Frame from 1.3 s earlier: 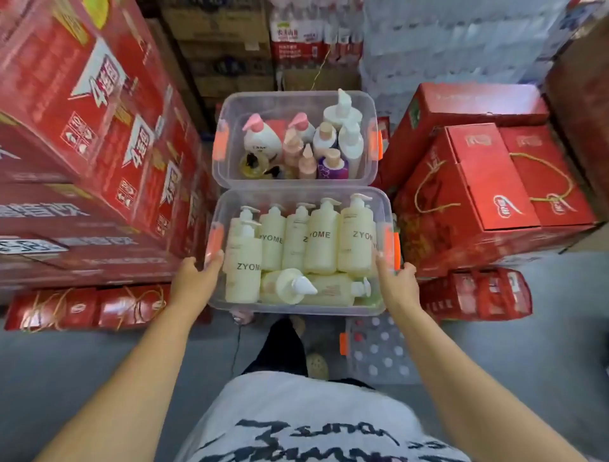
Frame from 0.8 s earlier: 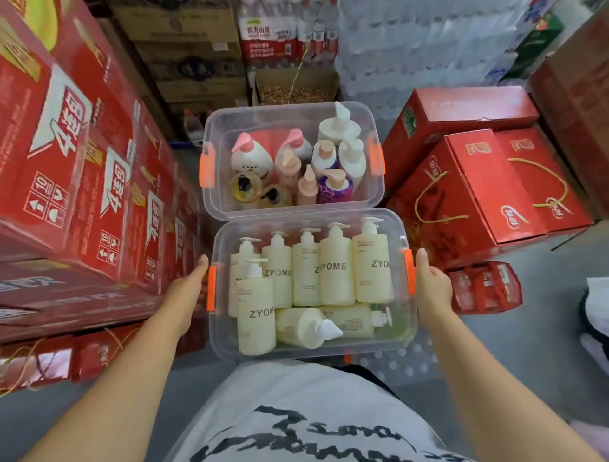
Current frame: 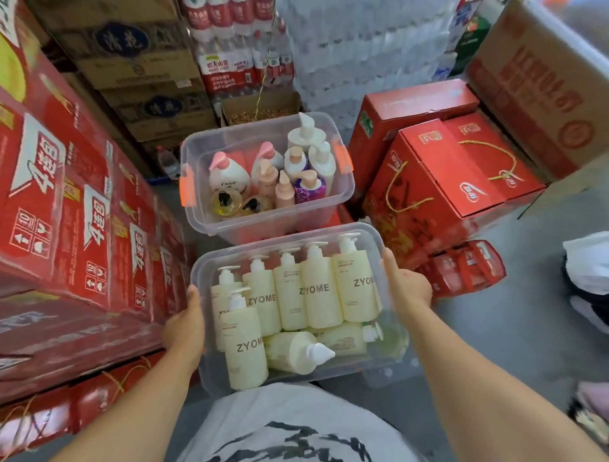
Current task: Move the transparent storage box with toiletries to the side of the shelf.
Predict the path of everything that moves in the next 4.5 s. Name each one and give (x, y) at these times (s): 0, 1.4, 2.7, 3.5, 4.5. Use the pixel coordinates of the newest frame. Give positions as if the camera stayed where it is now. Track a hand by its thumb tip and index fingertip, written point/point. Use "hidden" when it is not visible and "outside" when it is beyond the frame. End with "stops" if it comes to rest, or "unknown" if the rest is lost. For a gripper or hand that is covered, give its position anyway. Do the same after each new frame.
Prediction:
clear storage box of pale yellow ZYOME bottles: (300, 308) outside hidden hidden hidden
left hand: (191, 287)/(193, 316) outside unknown
right hand: (390, 249)/(390, 292) outside unknown

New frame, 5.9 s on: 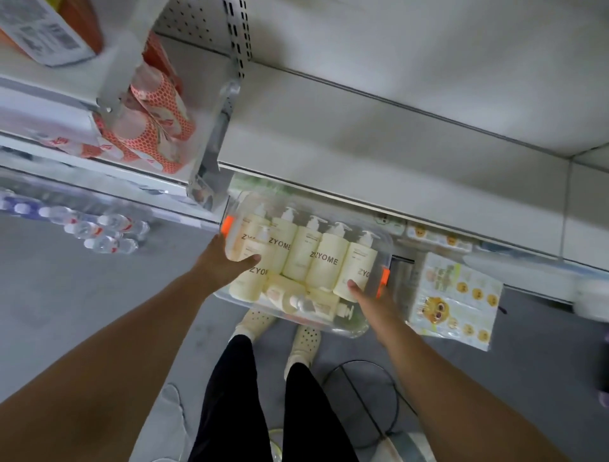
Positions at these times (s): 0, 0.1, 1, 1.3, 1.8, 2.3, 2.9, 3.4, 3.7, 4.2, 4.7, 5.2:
left hand: (262, 256)/(235, 234) (252, 265)/(229, 249) unknown
right hand: (347, 279)/(371, 281) (348, 289)/(364, 287) outside unknown

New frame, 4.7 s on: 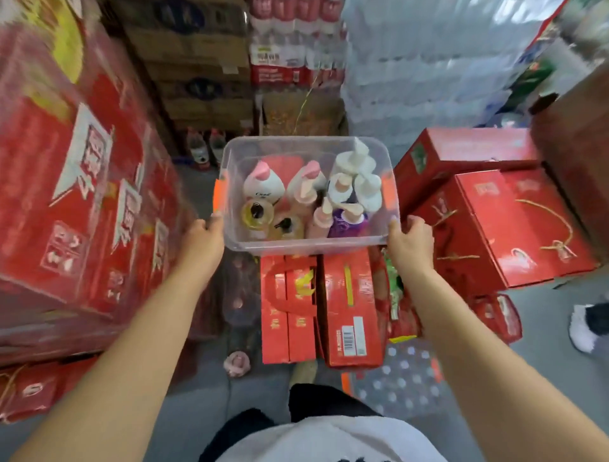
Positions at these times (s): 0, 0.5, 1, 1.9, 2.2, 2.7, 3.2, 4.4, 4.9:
clear storage box of assorted toiletries: (307, 193) (307, 200) (311, 202) (331, 365) outside outside outside outside hidden
purple LUX pump bottle: (348, 223) (351, 233) (352, 234) (375, 417) outside outside outside outside outside
white LUX bottle with purple flowers: (341, 190) (340, 188) (339, 188) (388, 379) outside outside outside hidden hidden
white and gold Olay pump bottle: (368, 191) (367, 187) (367, 189) (428, 401) outside outside outside hidden hidden
left hand: (216, 209)/(216, 224) (226, 185)/(229, 196) (224, 151)/(230, 182) (283, 305)/(258, 327) (381, 414)/(341, 431) outside outside unknown
right hand: (391, 216)/(397, 227) (393, 177)/(388, 199) (389, 162)/(393, 191) (459, 369)/(443, 393) outside outside outside unknown

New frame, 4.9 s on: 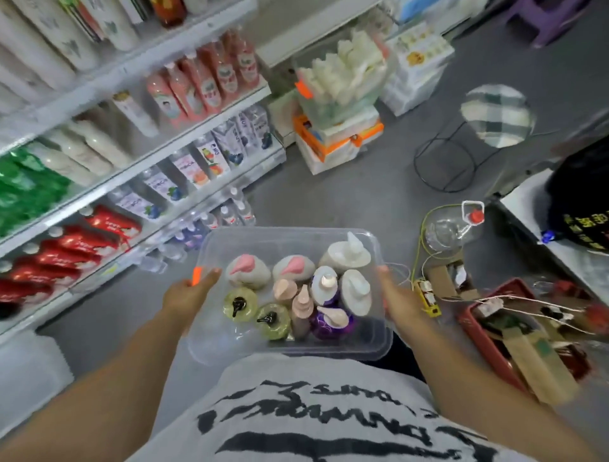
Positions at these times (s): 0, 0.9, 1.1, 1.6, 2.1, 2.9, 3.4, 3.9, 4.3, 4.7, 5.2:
clear storage box of assorted toiletries: (290, 294) (407, 101) (422, 74) (435, 24) outside outside outside outside (437, 12) (441, 7) (442, 8)
purple LUX pump bottle: (332, 322) (442, 123) (451, 103) (459, 41) (534, 4) outside outside outside (462, 13) stops
white LUX bottle with purple flowers: (324, 286) (426, 115) (441, 98) (450, 46) (512, 10) outside outside outside (442, 11) (448, 3) (448, 3)
white and gold Olay pump bottle: (356, 292) (455, 115) (467, 103) (475, 47) (541, 6) outside outside outside outside outside outside
left hand: (219, 268)/(207, 294) (354, 64)/(340, 95) (386, 27)/(367, 47) outside/(378, 2) outside outside outside outside/(421, 6) (407, 4)/(398, 28) (428, 1)/(405, 8) (433, 7)/(412, 15)
right hand: (383, 262)/(377, 297) (476, 87)/(474, 118) (487, 79)/(479, 109) (501, 13)/(486, 50) outside/(559, 5) outside outside outside outside outside (463, 13)/(467, 4)

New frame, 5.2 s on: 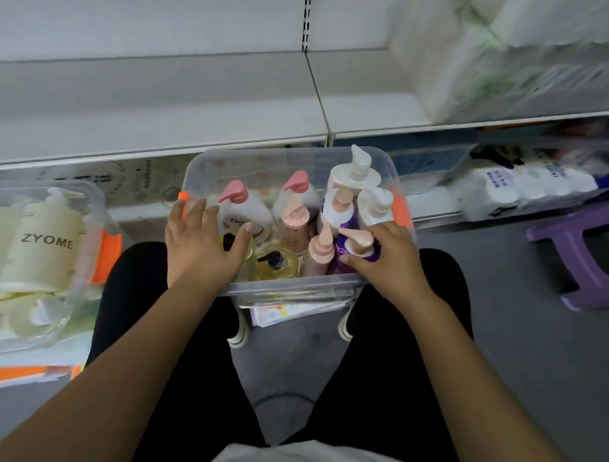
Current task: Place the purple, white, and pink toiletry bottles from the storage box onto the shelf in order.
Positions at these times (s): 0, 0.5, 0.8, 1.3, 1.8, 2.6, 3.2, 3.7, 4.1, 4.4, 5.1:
purple LUX pump bottle: (354, 253) (359, 248) (397, 200) (397, 130) (409, 53) (434, 62) stops
white LUX bottle with purple flowers: (338, 213) (338, 213) (338, 213) (338, 213) (338, 213) (338, 213) (338, 213) (339, 216) (337, 218) (348, 201) (392, 152)
left hand: (246, 225)/(212, 211) (261, 222)/(234, 205) (379, 204)/(359, 167) (420, 132)/(401, 128) (426, 77)/(410, 49) (450, 83)/(428, 74) (339, 128)/(341, 137) (303, 212)/(293, 210) (298, 217)/(290, 214) (302, 214)/(289, 205) (398, 192)/(382, 140)
right hand: (342, 261)/(359, 245) (354, 255)/(368, 238) (406, 169)/(424, 132) (425, 88)/(417, 94) (428, 121)/(425, 117) (412, 131)/(421, 124) (401, 137)/(395, 141) (338, 218)/(344, 188) (339, 210)/(348, 208) (355, 178)/(355, 164) (452, 117)/(435, 99)

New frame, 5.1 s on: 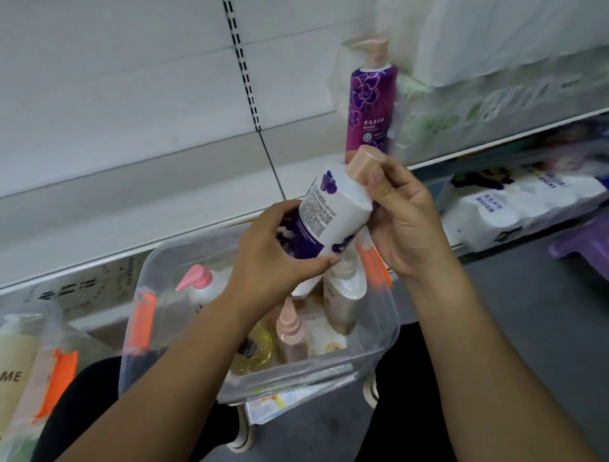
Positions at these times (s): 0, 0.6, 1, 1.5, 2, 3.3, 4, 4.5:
white LUX bottle with purple flowers: (324, 217) (277, 189) (297, 173) (314, 132) (315, 127) stops
white and gold Olay pump bottle: (344, 295) (344, 295) (344, 295) (344, 295) (344, 295) (344, 295) (339, 291) (302, 251)
left hand: (340, 259)/(312, 206) (268, 176)/(279, 176) (304, 157)/(304, 161) (326, 141)/(312, 119) (323, 140)/(309, 116) (285, 187)/(276, 180) (230, 316)/(229, 321) (199, 269)/(206, 273)
right hand: (370, 172)/(355, 156) (307, 208)/(307, 199) (333, 181)/(337, 172) (353, 178)/(355, 171) (335, 190)/(342, 183) (357, 212)/(346, 224) (321, 290)/(335, 249) (274, 242)/(282, 181)

